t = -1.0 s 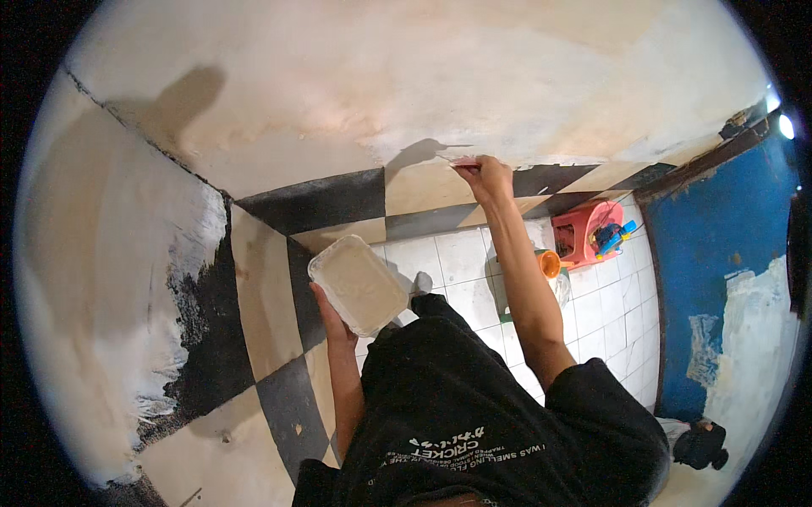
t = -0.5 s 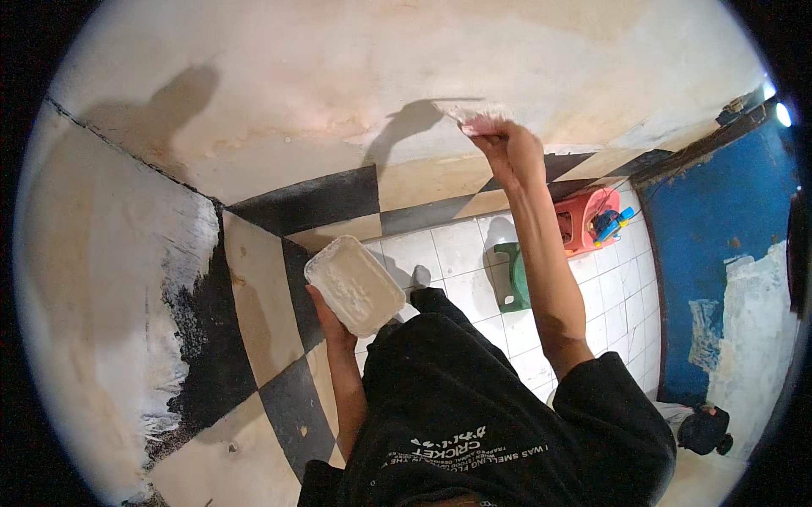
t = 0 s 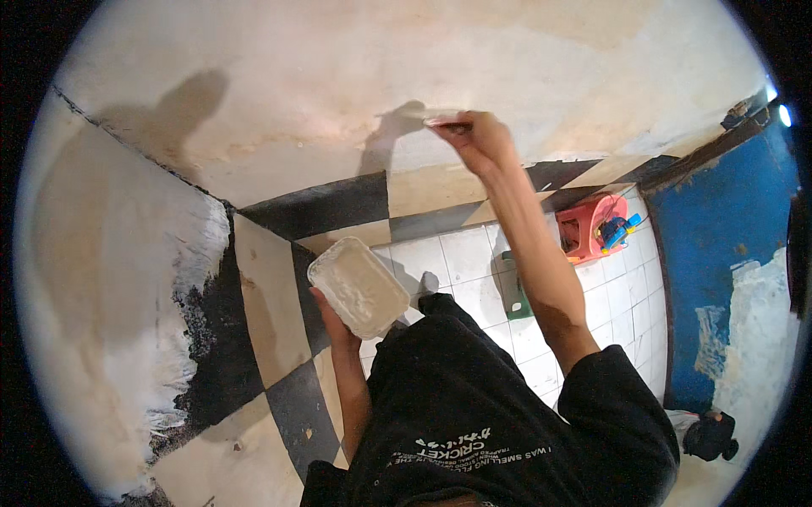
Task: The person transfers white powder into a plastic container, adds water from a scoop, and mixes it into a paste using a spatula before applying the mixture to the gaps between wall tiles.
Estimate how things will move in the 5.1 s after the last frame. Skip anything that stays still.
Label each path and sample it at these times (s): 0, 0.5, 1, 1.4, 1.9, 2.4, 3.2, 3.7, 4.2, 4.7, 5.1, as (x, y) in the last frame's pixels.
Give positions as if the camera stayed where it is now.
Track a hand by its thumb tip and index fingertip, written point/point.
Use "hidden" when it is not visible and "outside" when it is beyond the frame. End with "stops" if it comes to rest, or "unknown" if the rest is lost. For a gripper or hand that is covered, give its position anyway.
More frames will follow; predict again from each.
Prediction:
clear plastic container of paste: (359, 288) (366, 280) (368, 285) (362, 288) (365, 281) (371, 283) (360, 287) (376, 281) (366, 295) (358, 297) (357, 297)
spatula with pink handle: (444, 119) (464, 108) (480, 148) (493, 81) (466, 112) (453, 141) (479, 106) (436, 133) (426, 190) (421, 100) (403, 187)
left hand: (311, 290)/(337, 269) (318, 279)/(346, 260) (320, 283)/(346, 265) (316, 287)/(343, 266) (315, 282)/(342, 264) (324, 280)/(350, 262) (314, 287)/(340, 268) (327, 278)/(354, 260) (320, 293)/(344, 273) (311, 300)/(336, 279) (310, 300)/(335, 278)
right hand: (461, 117)/(446, 115) (489, 99)/(478, 101) (490, 141)/(476, 139) (515, 96)/(496, 91) (476, 94)/(470, 103) (467, 137)/(456, 136) (491, 106)/(480, 108) (455, 122)/(446, 123) (437, 186)/(427, 185) (441, 102)/(422, 99) (413, 186)/(401, 184)

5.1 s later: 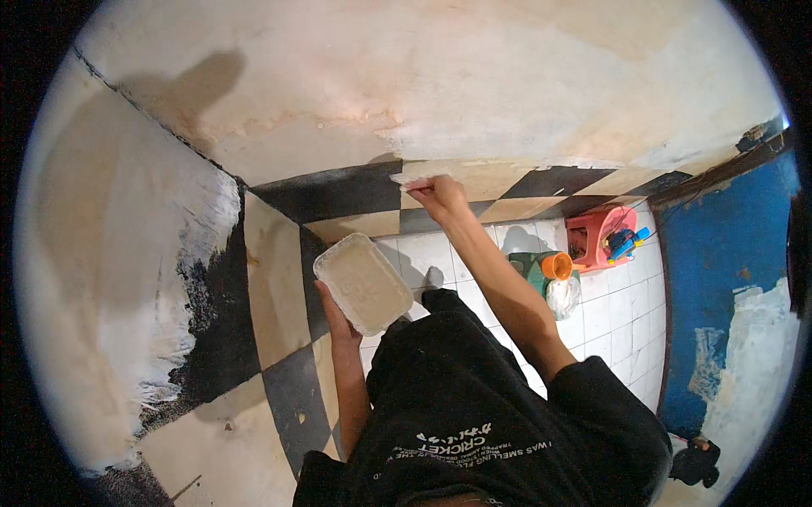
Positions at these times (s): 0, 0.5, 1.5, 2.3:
clear plastic container of paste: (363, 284) (364, 287) (381, 278) hidden
spatula with pink handle: (417, 179) (470, 110) (474, 115) (430, 92)
left hand: (315, 283)/(341, 264) (317, 286)/(343, 267) (335, 272)/(361, 255) unknown
right hand: (427, 178)/(415, 175) (494, 127)/(476, 120) (488, 110)/(469, 108) (433, 96)/(440, 95)

